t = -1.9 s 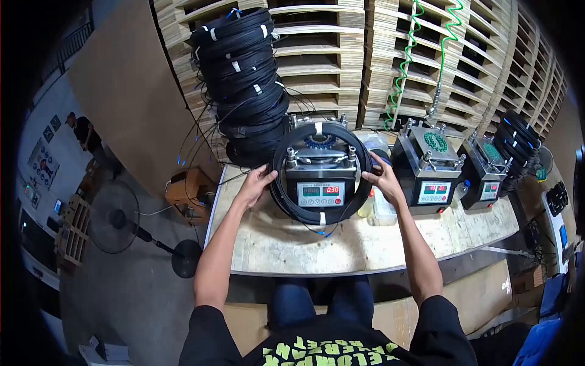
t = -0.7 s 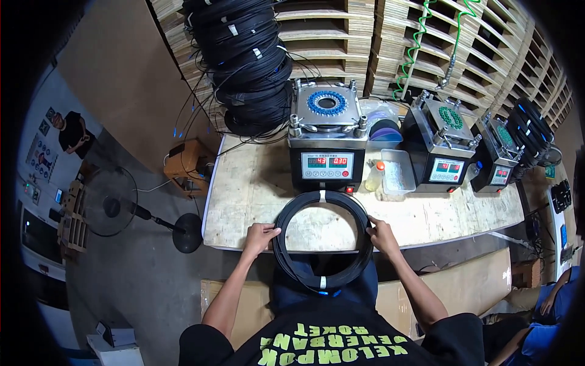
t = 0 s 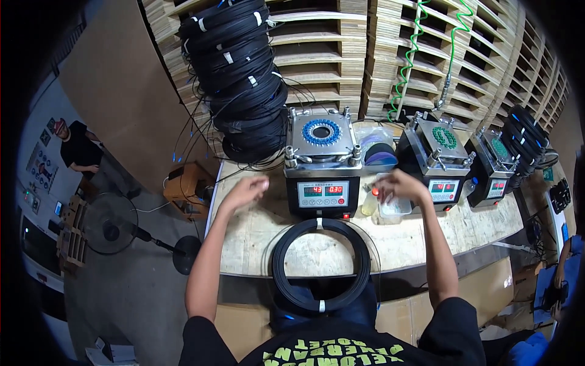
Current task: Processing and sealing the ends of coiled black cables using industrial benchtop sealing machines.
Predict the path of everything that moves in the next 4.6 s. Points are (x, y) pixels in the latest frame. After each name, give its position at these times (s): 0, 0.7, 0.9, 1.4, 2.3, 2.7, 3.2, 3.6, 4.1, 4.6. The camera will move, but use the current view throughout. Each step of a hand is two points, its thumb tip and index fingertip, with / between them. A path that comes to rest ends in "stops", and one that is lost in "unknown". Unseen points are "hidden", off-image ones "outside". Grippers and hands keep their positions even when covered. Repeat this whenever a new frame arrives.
square metal fixture plate with blue ring: (321, 133) (317, 119) (310, 115) (294, 104) (288, 106) (285, 107) (280, 108) (276, 110) (287, 107) (288, 107)
metal spray gun on green hose: (441, 101) (441, 101) (441, 101) (441, 101) (441, 101) (441, 101) (433, 100) (429, 99) (392, 107) (337, 133)
left hand: (267, 185)/(268, 178) (303, 137)/(298, 125) (296, 134)/(292, 128) (283, 131)/(276, 134) (282, 125)/(271, 120) (280, 131)/(267, 117) (270, 139)/(261, 119) (267, 141)/(258, 121) (279, 132)/(270, 119) (282, 130)/(275, 120)
right hand: (377, 186)/(373, 187) (344, 107)/(341, 112) (328, 94)/(328, 103) (309, 94)/(306, 94) (345, 124)/(341, 122) (406, 114)/(401, 108) (432, 97)/(440, 90) (424, 94)/(429, 98) (385, 109)/(385, 94) (331, 133)/(336, 121)

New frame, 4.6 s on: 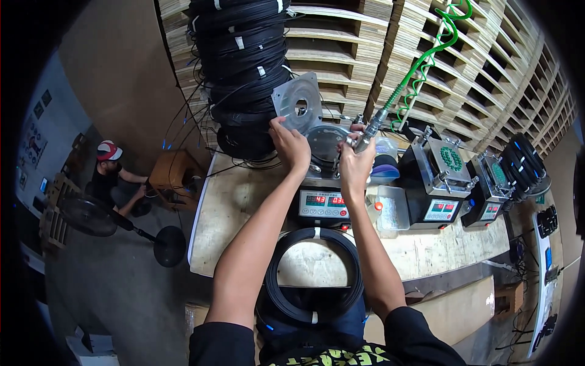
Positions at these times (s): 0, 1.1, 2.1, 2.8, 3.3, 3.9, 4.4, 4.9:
metal spray gun on green hose: (356, 145) (341, 120) (346, 110) (382, 144) (407, 177) (399, 172) (402, 161) (355, 152)
dark round polishing film: (326, 143) (326, 143) (326, 143) (326, 143) (340, 146) (334, 144) (337, 145) (322, 116)
left hand: (289, 131)/(283, 119) (289, 136)/(275, 104) (289, 135)/(271, 103) (290, 132)/(272, 102) (332, 158)/(338, 147) (324, 165)/(345, 158) (326, 152)/(334, 146) (309, 137)/(323, 122)
right hand: (345, 143)/(352, 130) (331, 118)/(340, 107) (341, 103)/(349, 87) (371, 135)/(380, 117) (392, 167)/(396, 149) (384, 158)/(386, 142) (387, 150)/(390, 134) (343, 144)/(349, 133)

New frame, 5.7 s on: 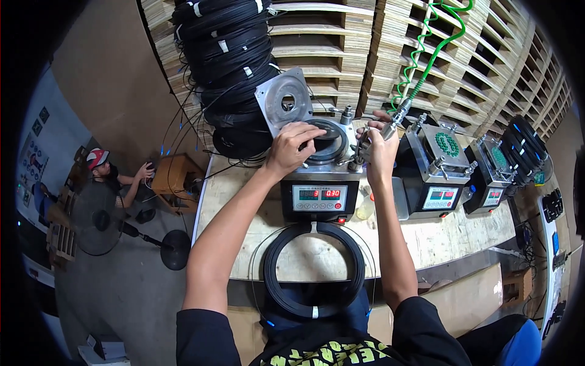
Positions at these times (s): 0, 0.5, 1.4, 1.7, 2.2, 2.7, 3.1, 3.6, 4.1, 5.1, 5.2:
metal spray gun on green hose: (376, 137) (381, 145) (416, 129) (449, 109) (447, 115) (445, 103) stops
small clear bottle with orange cap: (367, 208) (367, 208) (367, 208) (367, 208) (367, 208) (367, 208) (375, 199) (363, 133) (326, 136) (333, 136) (337, 133)
left hand: (315, 142)/(323, 128) (320, 151)/(316, 142) (311, 145)/(320, 142) (316, 140)/(320, 137) (309, 139)/(318, 136) (282, 113)/(284, 110) (270, 119)/(255, 113) (272, 125)/(260, 113) stops
right hand: (371, 130)/(375, 115) (372, 140)/(376, 124) (402, 124)/(398, 118) (438, 103)/(439, 104) (455, 112)/(455, 100) (408, 177)/(402, 168) (367, 208)/(376, 189) (362, 147)/(359, 123) (340, 142)/(325, 124) (341, 148)/(337, 125) (344, 146)/(343, 123)

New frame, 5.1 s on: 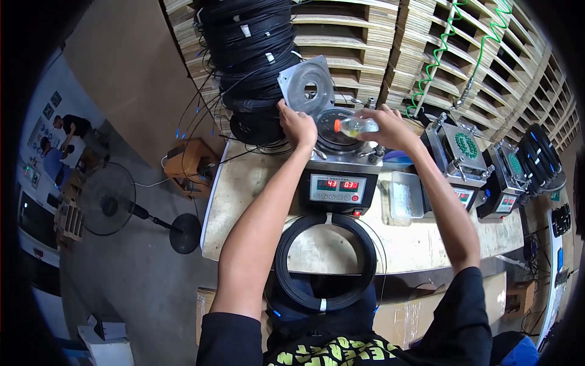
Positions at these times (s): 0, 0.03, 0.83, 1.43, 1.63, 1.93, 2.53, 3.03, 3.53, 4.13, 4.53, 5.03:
square metal fixture plate with blue ring: (309, 89) (308, 89) (308, 88) (306, 91) (314, 88) (317, 91) (336, 85) (346, 105) (341, 116) (344, 120) stops
small clear bottle with orange cap: (356, 126) (360, 124) (389, 188) (383, 197) stops
left hand: (296, 113)/(284, 100) (296, 113)/(284, 101) (293, 111)/(279, 100) (293, 115)/(280, 108) (305, 116)/(296, 109) (304, 117)/(300, 116) (318, 108)/(304, 98) (323, 100)/(304, 98) (303, 105)/(305, 117) (298, 109)/(301, 123) stops
right hand: (362, 140)/(359, 116) (365, 138)/(365, 115) (378, 197)/(387, 178) (377, 105)/(376, 99) (320, 61)/(319, 60) (288, 63)/(304, 67) (353, 80)/(367, 68) (367, 113)/(370, 100) (362, 124)/(367, 111) (363, 127)/(369, 116) stops

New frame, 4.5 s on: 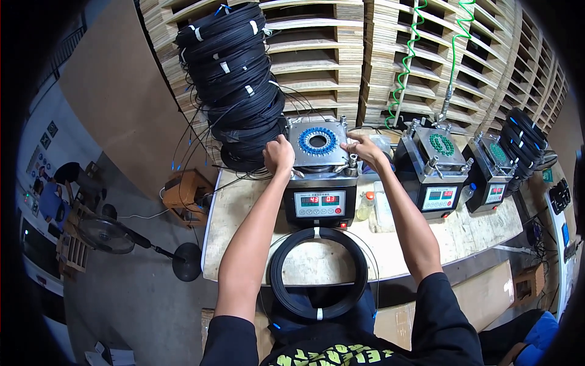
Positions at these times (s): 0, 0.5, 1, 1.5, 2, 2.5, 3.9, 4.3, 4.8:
left hand: (278, 137)/(280, 148) (279, 137)/(279, 148) (281, 137)/(281, 149) (282, 137)/(282, 148) (271, 191)/(274, 186) (265, 290)/(266, 285) (315, 246)/(319, 252) (321, 255)/(321, 253) (333, 245)/(331, 245)
right hand: (339, 145)/(345, 136) (339, 145)/(345, 137) (340, 146)/(346, 137) (342, 145)/(345, 140) (369, 183)/(364, 179) (376, 278)/(371, 275) (341, 240)/(333, 235) (331, 243)/(322, 243) (329, 263)/(321, 264)

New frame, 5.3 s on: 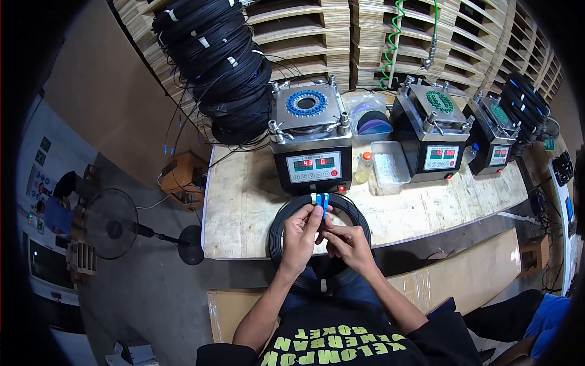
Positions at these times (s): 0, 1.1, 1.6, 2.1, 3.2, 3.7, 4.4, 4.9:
black cable coil with blue connectors: (320, 242) (317, 240) (321, 237) (321, 237) (329, 238) (337, 237) (333, 238) (317, 242)
left hand: (318, 208)/(330, 209) (332, 240)/(334, 230) (335, 248)/(337, 238) (333, 250)/(337, 237) (328, 242)/(331, 238) (326, 241)/(331, 239) (325, 243)/(330, 241) (331, 243)/(337, 241)
right hand: (324, 233)/(321, 240) (336, 240)/(333, 225) (340, 252)/(335, 232) (341, 258)/(335, 236) (341, 239)/(331, 218) (393, 173)/(390, 171) (390, 170)/(387, 167) (357, 203)/(354, 199)

